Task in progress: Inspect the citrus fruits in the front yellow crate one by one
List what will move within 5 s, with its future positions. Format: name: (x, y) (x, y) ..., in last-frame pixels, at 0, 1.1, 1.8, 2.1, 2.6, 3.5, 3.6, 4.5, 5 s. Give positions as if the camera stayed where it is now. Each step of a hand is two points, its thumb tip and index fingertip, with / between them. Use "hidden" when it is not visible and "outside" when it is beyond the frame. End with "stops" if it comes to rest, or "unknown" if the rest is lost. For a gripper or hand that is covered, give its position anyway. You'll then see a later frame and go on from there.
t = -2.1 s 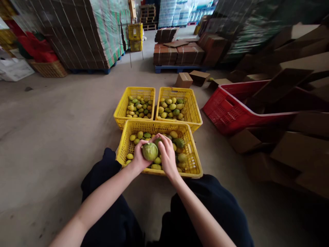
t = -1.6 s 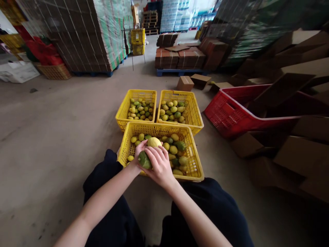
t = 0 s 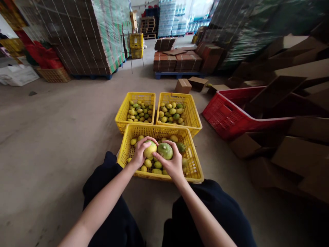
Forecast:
large green citrus fruit: (164, 151) (163, 151) (163, 148) (172, 143) (168, 143) (169, 149) (168, 149) (165, 154) (168, 152)
smooth yellow-green citrus fruit: (150, 149) (147, 145) (150, 141) (150, 138) (152, 141) (145, 142) (146, 143) (146, 144) (146, 146)
left hand: (151, 143)/(154, 143) (143, 139)/(147, 138) (147, 135)/(150, 136) (157, 143)/(150, 131) (159, 147)/(152, 134) (143, 136)/(151, 136) (143, 135)/(152, 135) (145, 134)/(147, 137) (144, 138)/(150, 139)
right hand: (154, 154)/(162, 144) (166, 143)/(160, 147) (166, 141)/(163, 143) (164, 145)/(173, 136) (162, 149)/(174, 137) (175, 139)/(170, 142) (175, 139)/(169, 142) (164, 144)/(164, 144) (173, 143)/(167, 145)

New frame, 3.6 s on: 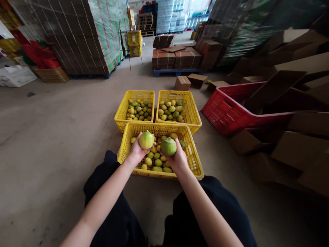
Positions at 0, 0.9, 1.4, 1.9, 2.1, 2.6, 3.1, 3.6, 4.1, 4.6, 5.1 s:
large green citrus fruit: (168, 147) (165, 151) (168, 150) (168, 148) (167, 148) (167, 148) (166, 148) (166, 147) (167, 152) (170, 155) (165, 148)
smooth yellow-green citrus fruit: (146, 141) (146, 142) (146, 144) (146, 144) (148, 144) (145, 141) (145, 141) (147, 144) (146, 148) (148, 154) (146, 146)
left hand: (143, 133)/(151, 133) (144, 132)/(147, 135) (143, 136)/(150, 137) (142, 138)/(149, 137) (147, 134)/(150, 137) (142, 133)/(150, 137) (143, 134)/(149, 134) (144, 136)/(151, 135) (143, 137)/(151, 141) (147, 145)/(154, 148) (145, 138)/(151, 138)
right hand: (174, 136)/(169, 139) (164, 141)/(163, 142) (173, 141)/(167, 143) (171, 139)/(166, 141) (170, 139)/(167, 141) (169, 137)/(166, 142) (169, 137)/(165, 143) (169, 137)/(165, 141) (171, 141)/(163, 144) (174, 145)/(164, 146) (170, 141)/(163, 139)

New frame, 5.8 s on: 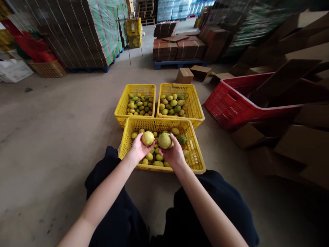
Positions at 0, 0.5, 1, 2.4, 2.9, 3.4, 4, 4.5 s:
right hand: (169, 133)/(163, 138) (165, 136)/(168, 136) (170, 133)/(166, 136) (170, 133)/(166, 137) (164, 136)/(164, 138) (169, 134)/(166, 136) (172, 133)/(167, 137) (174, 133)/(170, 131)

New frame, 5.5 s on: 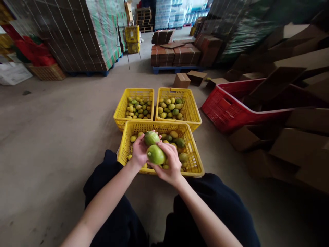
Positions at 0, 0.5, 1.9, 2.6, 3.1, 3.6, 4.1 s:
large green citrus fruit: (152, 139) (142, 142) (148, 139) (147, 140) (143, 139) (144, 136) (134, 135)
smooth yellow-green citrus fruit: (156, 154) (158, 146) (163, 146) (166, 148) (172, 145) (163, 138) (156, 149)
left hand: (145, 134)/(153, 132) (135, 133)/(145, 135) (145, 133)/(151, 136) (145, 131)/(151, 134) (137, 130)/(143, 128) (138, 131)/(142, 126) (130, 132)/(131, 127)
right hand: (150, 161)/(158, 143) (153, 152)/(160, 137) (166, 140)/(161, 141) (171, 136)/(164, 139) (177, 136)/(172, 132) (168, 130)/(166, 129) (158, 143)/(156, 141)

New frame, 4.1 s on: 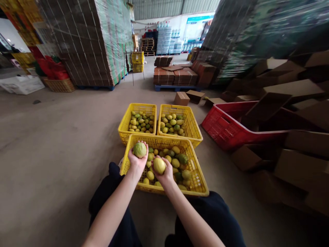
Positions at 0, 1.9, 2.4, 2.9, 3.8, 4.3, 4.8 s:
bumpy elongated green citrus fruit: (182, 158) (182, 158) (182, 158) (179, 158) (193, 179) (195, 182) (196, 186)
right hand: (161, 159)/(160, 157) (171, 183)/(170, 179) (182, 177)/(183, 174) (182, 162)/(179, 159) (192, 170)/(186, 167) unknown

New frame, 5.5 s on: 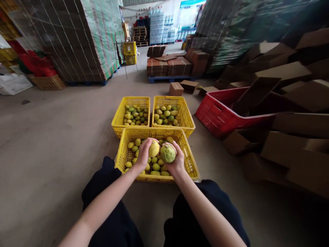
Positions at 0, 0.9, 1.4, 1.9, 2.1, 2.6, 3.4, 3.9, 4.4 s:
bumpy elongated green citrus fruit: (168, 152) (166, 152) (166, 152) (165, 151) (164, 148) (163, 146) (162, 148) (168, 142) (167, 142)
small yellow lemon: (153, 148) (153, 149) (152, 148) (152, 145) (149, 143) (145, 143) (148, 144) (151, 138) (153, 142)
left hand: (149, 139)/(156, 142) (147, 139)/(158, 144) (147, 138)/(157, 143) (151, 137)/(155, 137) (150, 136)/(152, 137) (143, 135)/(150, 140) (144, 137)/(153, 143) (158, 144)/(152, 131) (160, 150)/(157, 135)
right hand: (171, 141)/(168, 143) (168, 142)/(165, 142) (168, 142)/(165, 142) (169, 140)/(164, 140) (168, 140)/(164, 138) (168, 139)/(165, 140) (165, 140)/(163, 142) (161, 147)/(170, 135) (160, 147)/(166, 135)

